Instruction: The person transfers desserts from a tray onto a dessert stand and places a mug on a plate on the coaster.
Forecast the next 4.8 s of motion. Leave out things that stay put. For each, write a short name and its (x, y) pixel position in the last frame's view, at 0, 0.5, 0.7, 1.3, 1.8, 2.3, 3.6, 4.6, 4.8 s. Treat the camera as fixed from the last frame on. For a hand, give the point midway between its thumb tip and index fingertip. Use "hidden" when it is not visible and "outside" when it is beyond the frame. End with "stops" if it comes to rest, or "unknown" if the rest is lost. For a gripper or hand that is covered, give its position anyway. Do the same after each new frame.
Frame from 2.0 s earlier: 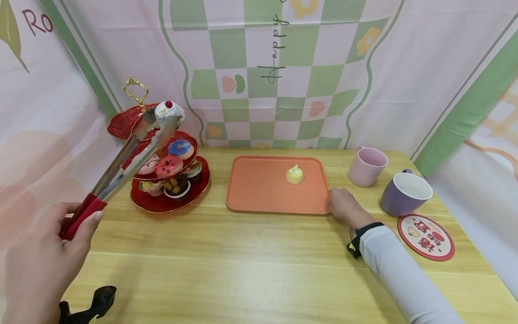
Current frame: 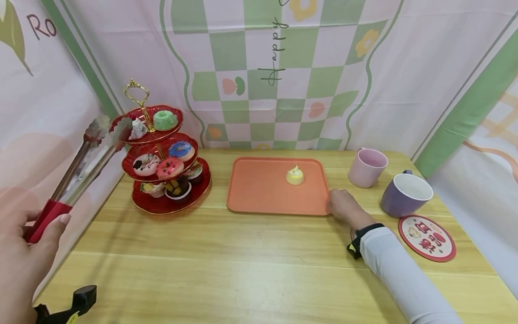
metal tongs with red handle: (78, 176) (78, 176) (80, 175) (98, 172) (124, 172) (140, 173) (197, 186) (219, 191) (225, 194)
left hand: (57, 217) (60, 217) (60, 218) (78, 216) (102, 214) (121, 210) (178, 214) (206, 215) (210, 215)

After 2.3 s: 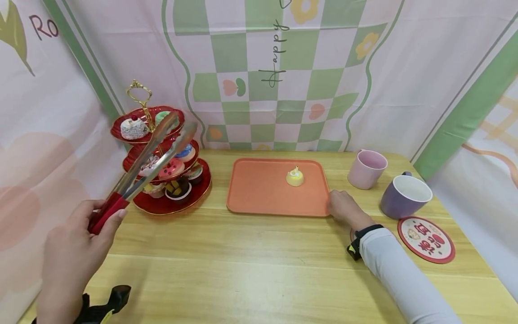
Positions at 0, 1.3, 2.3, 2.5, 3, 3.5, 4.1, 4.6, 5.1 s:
metal tongs with red handle: (141, 173) (197, 186) (220, 191) (226, 194) (236, 193) (246, 193) (259, 191) stops
left hand: (122, 209) (179, 214) (206, 215) (210, 216) (222, 213) (233, 211) (247, 207) stops

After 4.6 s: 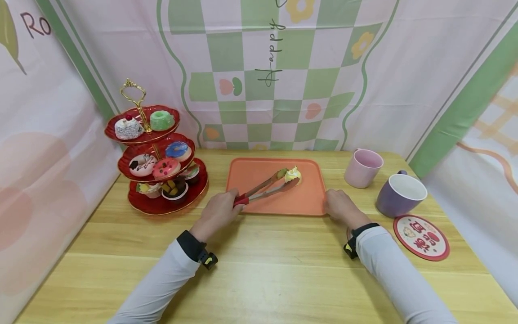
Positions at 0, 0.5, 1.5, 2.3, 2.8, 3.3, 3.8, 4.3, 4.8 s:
metal tongs with red handle: (262, 190) (259, 189) (221, 191) (195, 187) (178, 183) (157, 179) (149, 178) (126, 173) (103, 172)
yellow cake with cream topping: (292, 176) (291, 174) (258, 171) (237, 161) (222, 149) (204, 137) (200, 130) (178, 119) (151, 117)
left hand: (249, 206) (247, 206) (209, 209) (182, 211) (162, 209) (138, 208) (131, 211) (108, 211) (84, 216)

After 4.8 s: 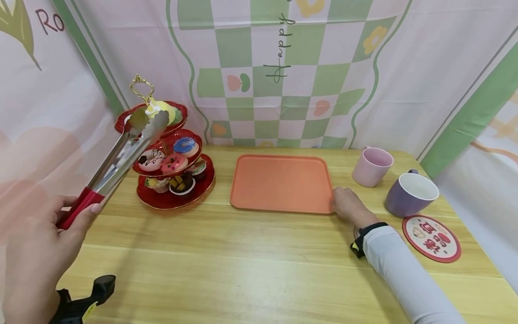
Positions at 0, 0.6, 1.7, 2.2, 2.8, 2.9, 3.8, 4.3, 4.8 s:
metal tongs with red handle: (113, 167) (96, 171) (96, 167) (120, 164) (173, 170) (181, 171) (216, 187) (226, 190) (234, 186)
yellow cake with cream topping: (160, 112) (148, 114) (154, 126) stops
left hand: (95, 209) (77, 210) (79, 211) (103, 205) (155, 202) (162, 202) (199, 209) (209, 208) (218, 205)

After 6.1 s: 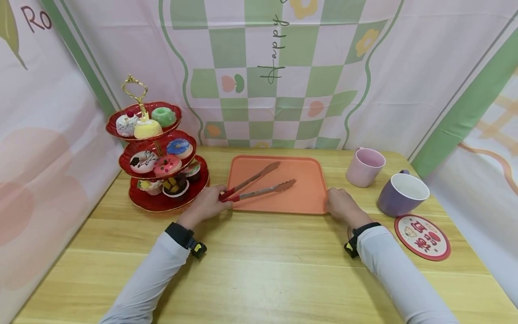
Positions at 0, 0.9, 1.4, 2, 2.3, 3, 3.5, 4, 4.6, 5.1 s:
left hand: (240, 201) (240, 202) (240, 201) (240, 199) (244, 206) (245, 235) (245, 255) stops
right hand: (340, 204) (340, 205) (339, 204) (338, 203) (341, 203) (368, 218) (376, 224) (376, 224) (377, 222) (376, 219)

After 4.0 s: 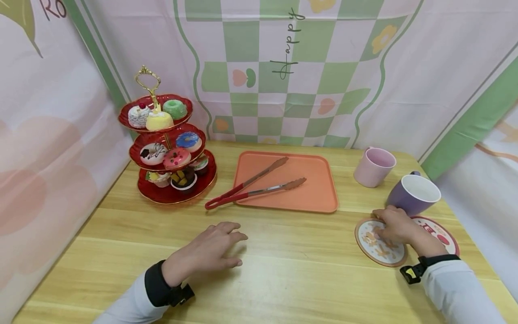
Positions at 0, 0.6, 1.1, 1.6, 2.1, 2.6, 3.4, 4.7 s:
round orange-rimmed coaster: (380, 242) (380, 241) (380, 241) (362, 233) (328, 229) (297, 236) (274, 245) (248, 235)
left hand: (252, 252) (251, 254) (250, 254) (254, 249) (259, 241) (269, 232) (269, 236) (243, 226)
right hand: (384, 225) (386, 223) (385, 220) (373, 214) (347, 215) (319, 226) (300, 238) (299, 251)

